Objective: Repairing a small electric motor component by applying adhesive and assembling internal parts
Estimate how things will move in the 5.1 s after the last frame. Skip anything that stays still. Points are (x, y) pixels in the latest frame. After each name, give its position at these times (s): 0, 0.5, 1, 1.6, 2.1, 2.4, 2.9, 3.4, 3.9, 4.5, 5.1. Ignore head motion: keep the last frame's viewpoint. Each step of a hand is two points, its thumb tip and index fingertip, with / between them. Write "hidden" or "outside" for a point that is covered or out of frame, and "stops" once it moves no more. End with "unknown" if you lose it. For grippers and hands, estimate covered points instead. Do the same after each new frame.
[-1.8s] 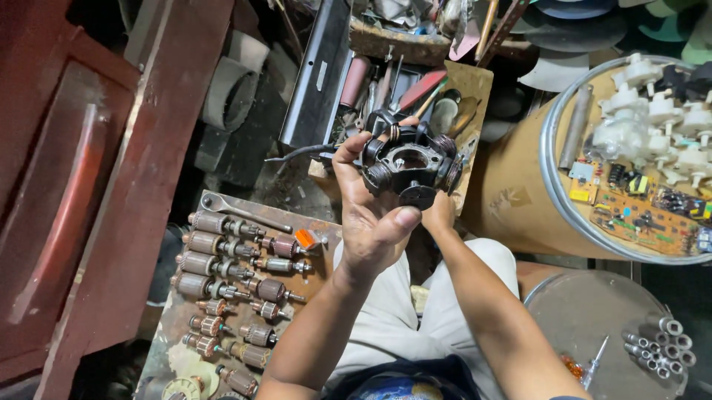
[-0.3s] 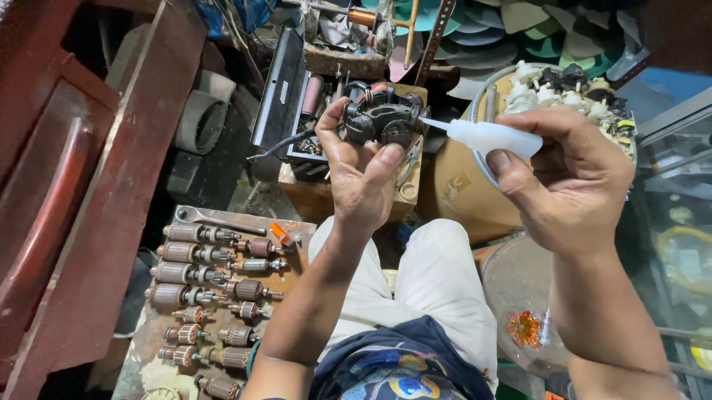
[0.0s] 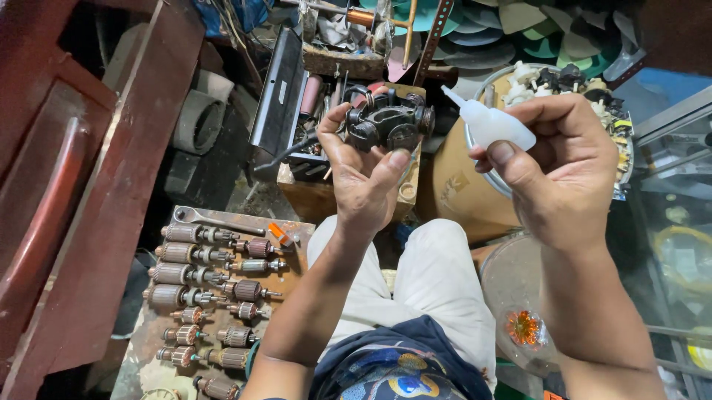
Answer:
black motor stator with coils and cable: (386, 120) (394, 148) (403, 166) (404, 175) (393, 198) (387, 199) (376, 210) (353, 192) (330, 169) (324, 156) (326, 161)
small white glue bottle: (493, 126) (464, 91) (460, 102) (450, 108) (418, 125) (403, 132) (411, 125) (423, 130) (379, 165) (372, 166) (372, 166)
left hand: (398, 161)/(347, 109) (414, 189)/(356, 139) (422, 207)/(369, 157) (415, 245)/(396, 171) (405, 238)/(405, 169) (406, 237)/(397, 165) (403, 248)/(386, 175) (379, 227)/(361, 170) (356, 203)/(336, 156) (352, 189)/(339, 149) (351, 196)/(341, 151)
right hand: (499, 151)/(520, 118) (458, 111)/(462, 81) (453, 120)/(449, 93) (447, 124)/(437, 101) (421, 139)/(405, 123) (409, 140)/(391, 128) (413, 138)/(400, 118) (414, 149)/(420, 130) (382, 177)/(383, 165) (381, 185)/(382, 172) (376, 177)/(383, 159)

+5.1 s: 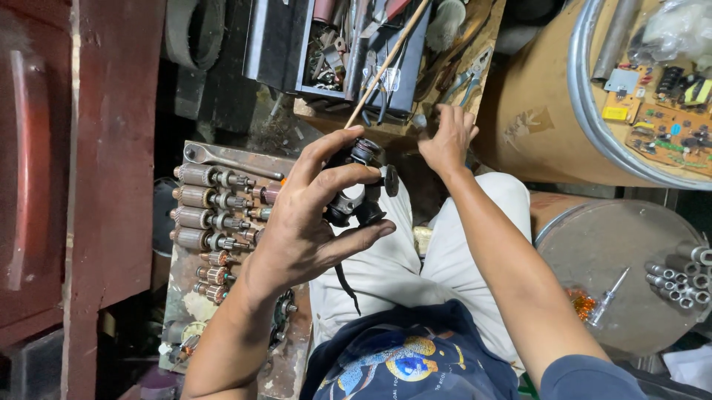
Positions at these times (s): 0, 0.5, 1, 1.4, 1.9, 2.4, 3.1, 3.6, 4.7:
black motor stator with coils and cable: (356, 186) (387, 233) (400, 273) (403, 283) (403, 283) (396, 279) (381, 271) (383, 266) (375, 276)
left hand: (388, 234)/(378, 175) (402, 296)/(414, 239) (407, 324)/(430, 279) (414, 333)/(434, 288) (415, 331)/(434, 286) (410, 323)/(432, 283) (396, 323)/(403, 270) (400, 319)/(406, 267) (374, 325)/(374, 271)
right hand: (426, 131)/(437, 108) (456, 229)/(435, 222) (459, 282)/(450, 278) (459, 285)/(454, 288) (456, 283)/(447, 284) (449, 282)/(441, 280) (430, 280)/(425, 262) (432, 271)/(430, 260) (425, 279)/(414, 254)

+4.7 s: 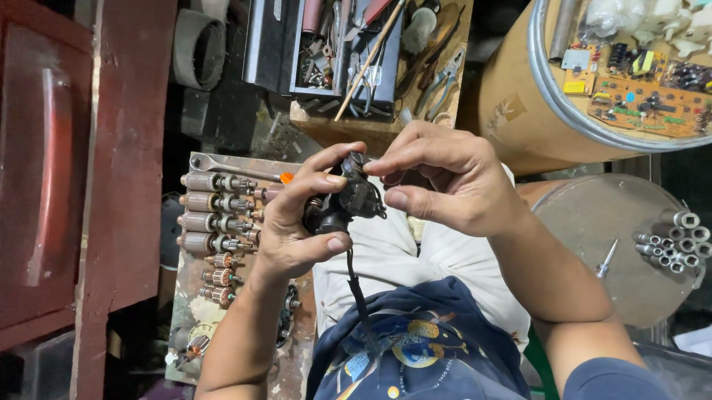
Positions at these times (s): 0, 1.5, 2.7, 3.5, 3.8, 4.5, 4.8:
black motor stator with coils and cable: (345, 197) (348, 198) (363, 203) (363, 201) (361, 196) (359, 194) (355, 187)
left hand: (349, 247)/(343, 188) (353, 246)/(346, 187) (377, 248)/(373, 189) (381, 249)/(382, 197) (379, 245)/(382, 194) (380, 241)/(380, 190) (378, 231)/(379, 179)
right hand: (391, 199)/(377, 172) (384, 215)/(378, 178) (392, 191)/(389, 191) (400, 191)/(391, 188) (399, 186)/(388, 184) (395, 188)/(389, 183) (391, 182)/(384, 174)

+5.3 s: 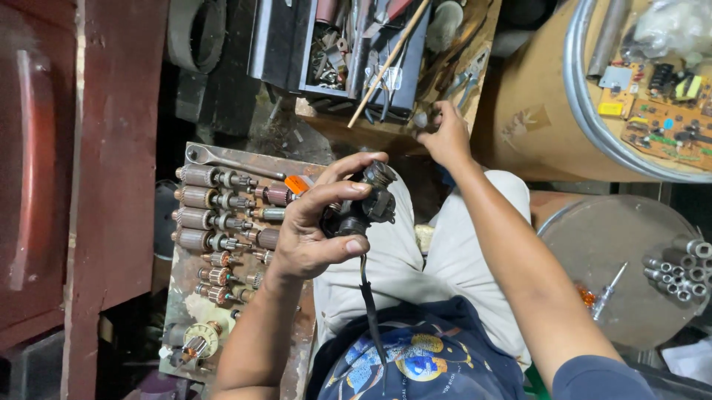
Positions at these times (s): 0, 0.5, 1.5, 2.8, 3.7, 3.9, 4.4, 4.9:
black motor stator with coils and cable: (359, 202) (352, 190) (385, 243) (390, 248) stops
small white glue bottle: (422, 119) (435, 109) (456, 341) (459, 387) (474, 391) (480, 388) (479, 383) (476, 393)
left hand: (366, 252)/(367, 194) (349, 236)/(354, 178) (384, 285)/(399, 230) (391, 290)/(407, 236) stops
right hand: (421, 136)/(435, 107) (432, 121)/(444, 114) (504, 257)/(496, 220) (521, 277)/(507, 234) (524, 274)/(510, 233) (525, 274)/(512, 231) (524, 274)/(509, 231) (520, 274)/(507, 234)

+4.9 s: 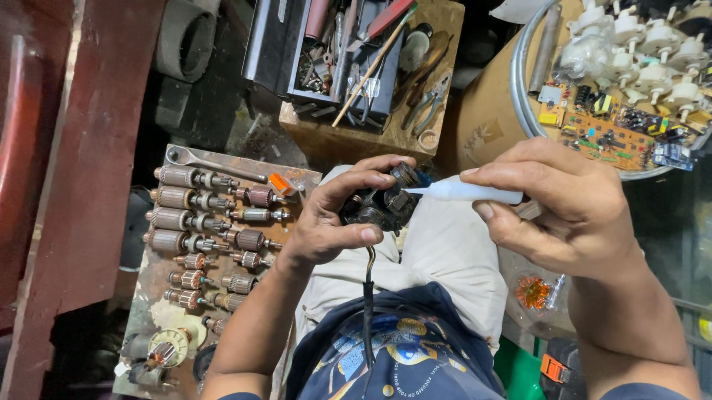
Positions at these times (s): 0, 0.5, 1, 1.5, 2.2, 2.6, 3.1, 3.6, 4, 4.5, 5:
black motor stator with coils and cable: (380, 200) (380, 199) (378, 194) (378, 195) (378, 196) (370, 189) (364, 173) (360, 158) (360, 156) (363, 158) (361, 171)
small white glue bottle: (468, 191) (487, 183) (460, 196) (459, 196) (473, 184) (502, 137) (417, 121) (396, 136) (396, 133) stops
left hand: (379, 242)/(392, 188) (377, 242)/(391, 187) (384, 232)/(394, 177) (384, 234)/(394, 179) (382, 235)/(392, 180) (381, 230)/(386, 174) (370, 215)/(374, 160) (369, 206)/(370, 150) (371, 200)/(371, 147) (381, 203)/(378, 147) (385, 213)/(382, 158)
right hand: (486, 214)/(474, 178) (494, 199)/(490, 166) (472, 217)/(464, 181) (472, 218)/(462, 182) (483, 205)/(479, 169) (512, 157)/(512, 128) (412, 134)/(419, 124) (401, 152)/(405, 131) (405, 151)/(405, 134) (427, 131)/(437, 115) (446, 147)/(459, 129)

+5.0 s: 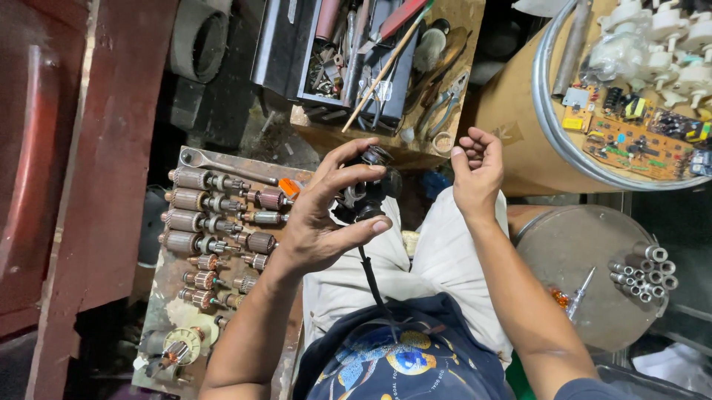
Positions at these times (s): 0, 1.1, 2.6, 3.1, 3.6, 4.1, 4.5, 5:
black motor stator with coils and cable: (360, 187) (370, 193) (396, 161) (367, 140) (342, 122) (354, 114) (383, 122) (407, 131)
small white glue bottle: (407, 136) (407, 136) hidden hidden (408, 133) (430, 123) (491, 150) (494, 171)
left hand: (385, 229)/(382, 175) (393, 234)/(383, 175) (408, 222)/(382, 181) (380, 158)/(371, 157) (350, 154)/(337, 141) (352, 140)/(346, 132) (378, 155)/(378, 141) (399, 159)/(385, 149)
right hand: (457, 152)/(471, 133) (453, 162)/(463, 144) (431, 179)/(411, 184) (422, 163)/(400, 174) (413, 142)/(418, 132) (424, 130)/(436, 128) (492, 167)/(496, 144) (495, 188)/(498, 158)

